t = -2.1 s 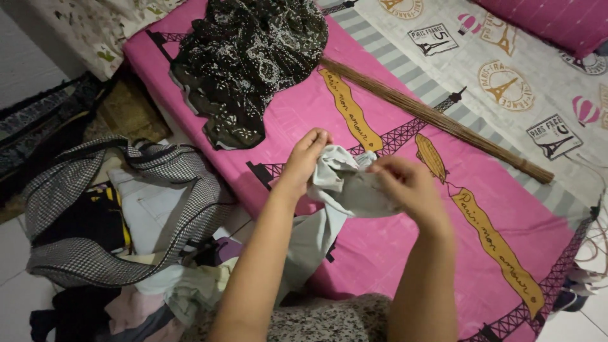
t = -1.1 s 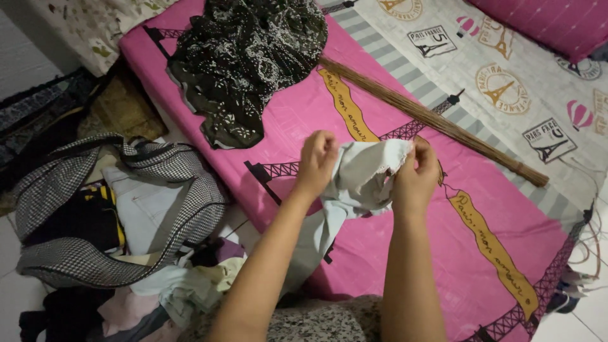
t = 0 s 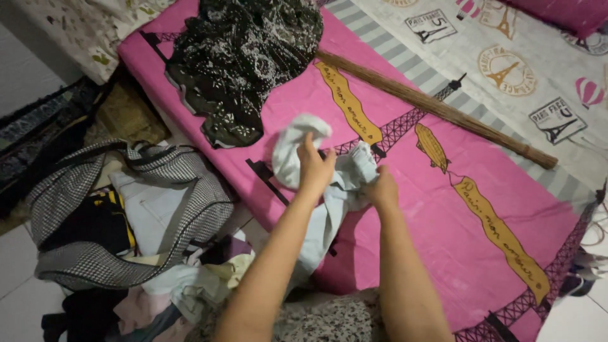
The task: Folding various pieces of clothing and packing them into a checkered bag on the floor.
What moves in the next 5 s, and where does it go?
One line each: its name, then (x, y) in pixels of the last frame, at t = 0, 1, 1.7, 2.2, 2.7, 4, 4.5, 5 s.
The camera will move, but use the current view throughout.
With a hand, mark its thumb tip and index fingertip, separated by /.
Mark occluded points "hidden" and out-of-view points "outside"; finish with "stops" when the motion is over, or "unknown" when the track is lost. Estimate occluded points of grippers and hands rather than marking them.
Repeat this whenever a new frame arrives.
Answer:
light blue pants: (333, 190) (372, 104) (386, 138) (379, 154) (376, 179) (464, 129) (421, 114) (389, 117)
left hand: (332, 149)/(311, 131) outside (359, 84)/(345, 57) (330, 53)/(350, 37) (335, 134)/(345, 119) (482, 73)/(479, 26) outside (425, 2)/(435, 1)
right hand: (360, 189)/(380, 168) (448, 71)/(406, 63) (511, 35)/(509, 15) (508, 111)/(467, 93) (457, 137)/(456, 118) (566, 46)/outside (517, 104)/(521, 85) (398, 169)/(395, 118)

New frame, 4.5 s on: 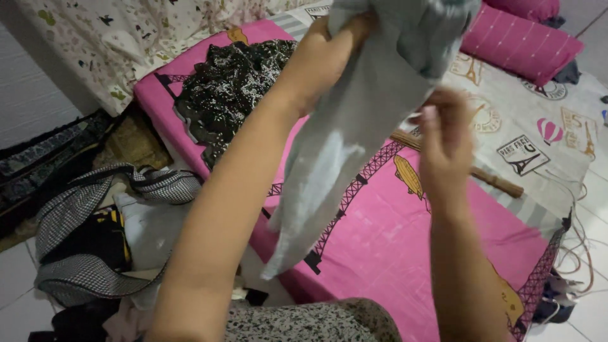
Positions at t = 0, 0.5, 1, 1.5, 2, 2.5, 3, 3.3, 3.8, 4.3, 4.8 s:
light blue pants: (359, 119) (342, 125) (344, 123) (319, 129) (317, 188) (312, 198) (309, 195) (310, 199) (303, 193) (307, 194) (304, 186)
left hand: (362, 23)/(375, 24) (349, 40)/(363, 40) (335, 17)/(361, 24) (277, 3)/(316, 12) (284, 135)/(260, 126) (296, 232)/(311, 215) (294, 257)/(316, 255) (299, 254)/(311, 240) (299, 239)/(307, 218) (296, 206)/(296, 190) (294, 202)/(295, 183)
right hand: (426, 110)/(430, 98) (355, 169)/(353, 129) (372, 148)/(374, 122) (327, 221)/(319, 193) (342, 215)/(338, 217) (344, 238)/(347, 240) (343, 250)/(346, 249) (346, 246)/(354, 247) (313, 212)/(313, 197) (294, 174)/(285, 149) (309, 137)/(309, 140)

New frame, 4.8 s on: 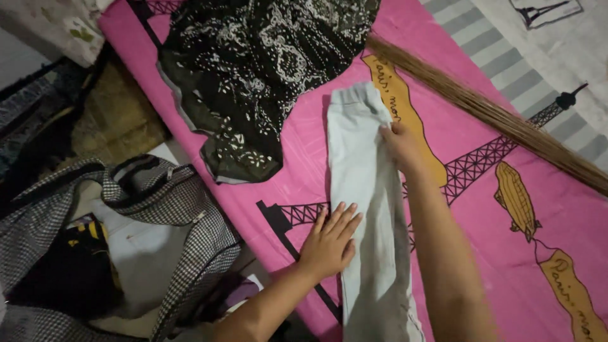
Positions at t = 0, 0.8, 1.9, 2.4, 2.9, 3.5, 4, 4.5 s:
light blue pants: (369, 209) (376, 225) (381, 245) (467, 327) outside (392, 245) (391, 234) (387, 242)
left hand: (354, 242)/(359, 213) (352, 238)/(363, 214) (374, 312)/(390, 303) (427, 335)/(446, 321) outside (315, 264)/(349, 247) (351, 300)/(386, 301) (361, 314)/(373, 288)
right hand: (383, 123)/(380, 126) (410, 262)/(405, 265) outside/(428, 317) outside outside (421, 289)/(415, 262) (409, 339)/(388, 308) (390, 335)/(395, 290)

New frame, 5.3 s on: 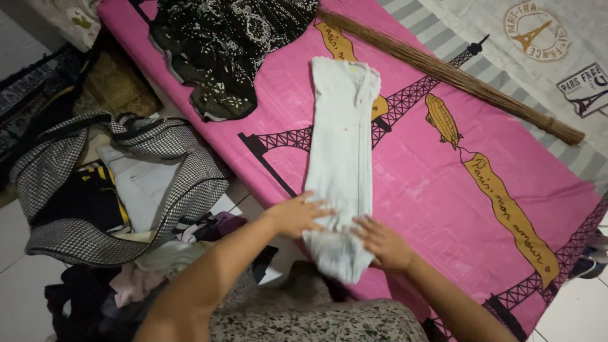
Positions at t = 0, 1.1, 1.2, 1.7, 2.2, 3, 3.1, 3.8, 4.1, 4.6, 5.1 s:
light blue pants: (342, 169) (348, 139) (349, 135) (345, 132) (345, 136) (348, 158) (344, 156) (344, 154) (359, 152) (187, 145) (125, 190)
black and white checkered bag: (119, 188) (119, 188) (119, 188) (119, 188) (119, 188) (119, 188) (119, 188) (119, 188) (119, 188) (119, 188) (135, 186)
left hand: (303, 229)/(324, 222) (327, 169)/(321, 161) (324, 168)/(318, 161) (327, 166)/(337, 148) (312, 171)/(332, 156) (328, 151)/(326, 152) (326, 149)/(321, 148) (329, 147)/(318, 130) (328, 142)/(320, 137) (135, 190)/(138, 193) (113, 250)/(117, 251)
right hand: (357, 251)/(351, 229) (372, 161)/(379, 165) (372, 162)/(375, 169) (348, 175)/(346, 151) (371, 173)/(351, 155) (366, 163)/(366, 160) (370, 148)/(371, 149) (358, 153)/(370, 134) (366, 145)/(361, 147) (191, 130)/(197, 131) (158, 182)/(143, 179)

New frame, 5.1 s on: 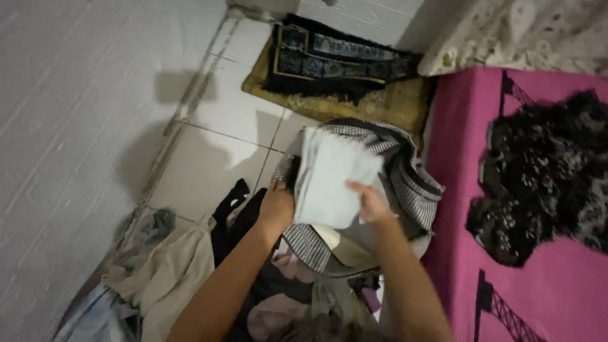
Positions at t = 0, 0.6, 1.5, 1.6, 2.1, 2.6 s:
light blue pants: (333, 179) (332, 204) (339, 169) (345, 161) (335, 173) (331, 173)
black and white checkered bag: (356, 199) (359, 189) (363, 183) stops
left hand: (289, 208)/(288, 210) (320, 159)/(323, 148) (326, 144)/(326, 129) (339, 157)/(339, 145) (334, 161)/(327, 159) (334, 172)/(327, 158)
right hand: (355, 200)/(349, 185) (344, 193)/(357, 189) (345, 163)/(349, 156) (346, 163)/(352, 155) (337, 160)/(347, 145) (339, 178)/(340, 157)

